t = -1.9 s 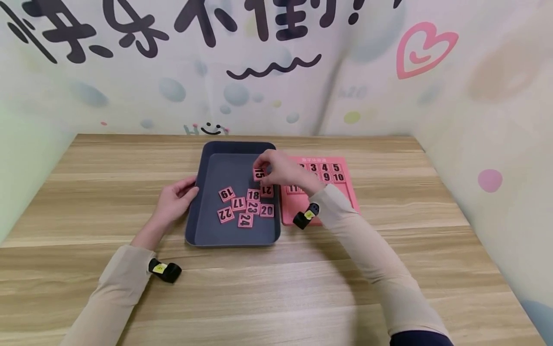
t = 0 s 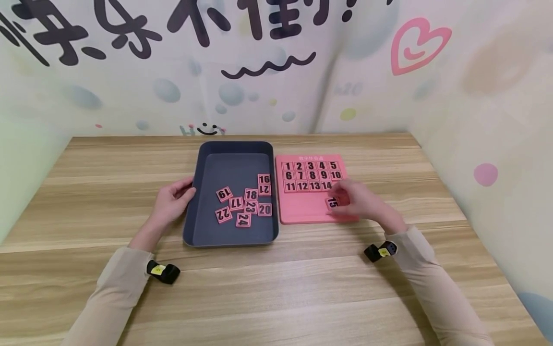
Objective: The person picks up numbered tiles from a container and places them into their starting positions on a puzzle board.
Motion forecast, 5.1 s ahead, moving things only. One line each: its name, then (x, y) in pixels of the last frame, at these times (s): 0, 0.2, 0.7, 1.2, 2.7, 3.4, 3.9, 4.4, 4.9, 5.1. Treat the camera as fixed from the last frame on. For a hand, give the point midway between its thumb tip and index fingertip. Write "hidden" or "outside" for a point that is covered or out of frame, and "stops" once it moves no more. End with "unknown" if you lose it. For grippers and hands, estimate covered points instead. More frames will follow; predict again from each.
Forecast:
pink number 15 tile: (333, 203) (333, 202) (341, 201) (339, 188) stops
pink number 16 tile: (264, 179) (264, 179) (264, 179) (264, 179) (264, 179) (260, 178) (252, 177) (252, 177) (255, 172) (266, 172)
right hand: (329, 204) (330, 204) (336, 201) (342, 190) (255, 172) (253, 177) (244, 175) (250, 178) (254, 174) (265, 174)

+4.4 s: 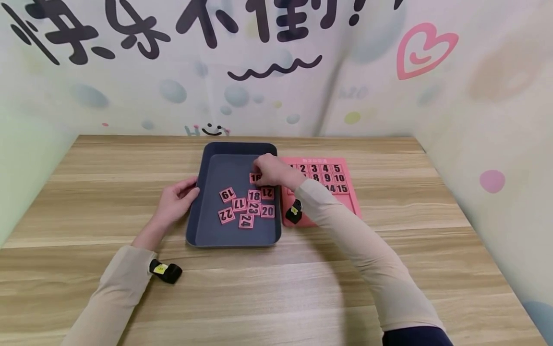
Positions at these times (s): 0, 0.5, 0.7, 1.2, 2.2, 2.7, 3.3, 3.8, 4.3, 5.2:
pink number 16 tile: (256, 178) (259, 173) (270, 173) (296, 193) (294, 199) stops
pink number 17 tile: (239, 204) (239, 204) (239, 204) (239, 204) (239, 204) (239, 204) (239, 204) (239, 204) (238, 203) (287, 197)
right hand: (254, 180) (257, 175) (269, 175) (296, 194) (295, 199) (260, 182) (236, 195) (235, 202) (236, 203) (286, 198)

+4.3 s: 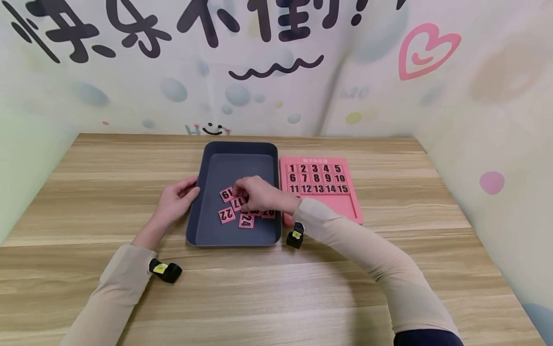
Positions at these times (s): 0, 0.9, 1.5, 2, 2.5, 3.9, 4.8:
pink number 17 tile: (239, 203) (287, 197) (313, 207) (314, 206) (317, 204) (317, 202) (308, 200)
right hand: (236, 203) (286, 198) (311, 211) (311, 207) (314, 206) (314, 202) (309, 203)

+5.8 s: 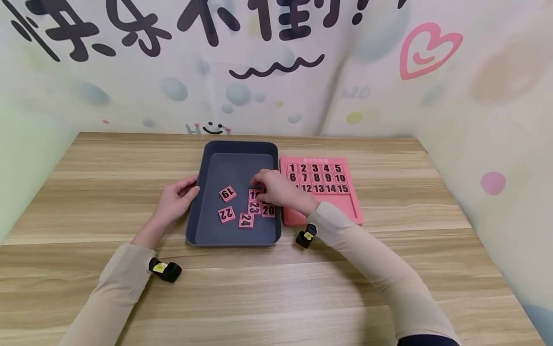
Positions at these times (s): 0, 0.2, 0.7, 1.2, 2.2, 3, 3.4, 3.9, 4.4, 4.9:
pink number 18 tile: (255, 195) (255, 195) (254, 194) (256, 184) (323, 200) stops
right hand: (252, 191) (252, 193) (252, 195) (256, 186) (323, 202) (320, 196) (283, 190) (252, 193) (228, 184) (224, 184)

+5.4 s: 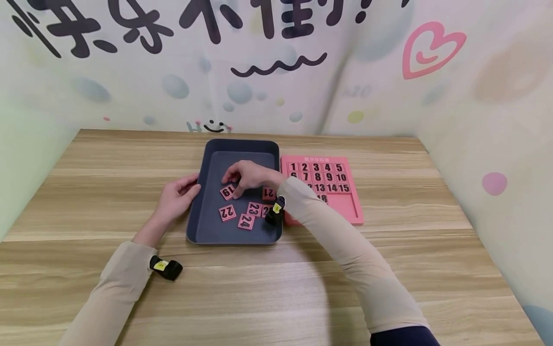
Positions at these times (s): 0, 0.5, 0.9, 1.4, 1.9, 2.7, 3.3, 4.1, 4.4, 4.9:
pink number 19 tile: (228, 191) (226, 189) (232, 176) (277, 173) (316, 187) (325, 193) (325, 192) (323, 192) (324, 192) (328, 195)
right hand: (228, 189) (228, 189) (235, 178) (279, 175) (318, 191) (328, 199) (324, 194) (321, 196) (320, 195) (328, 197)

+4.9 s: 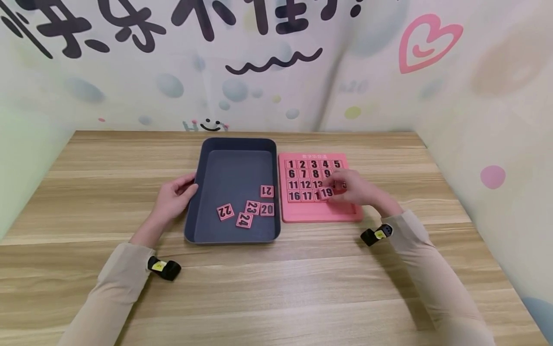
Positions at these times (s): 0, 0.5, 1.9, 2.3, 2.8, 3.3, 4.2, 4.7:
pink number 20 tile: (267, 209) (267, 209) (267, 209) (266, 208) (255, 198) (252, 196) (285, 186) (339, 187)
pink number 23 tile: (252, 208) (252, 208) (252, 208) (252, 208) (240, 206) stops
right hand: (326, 194) (334, 198) (258, 205) (259, 212) (247, 200) (249, 196) (287, 187) (339, 189)

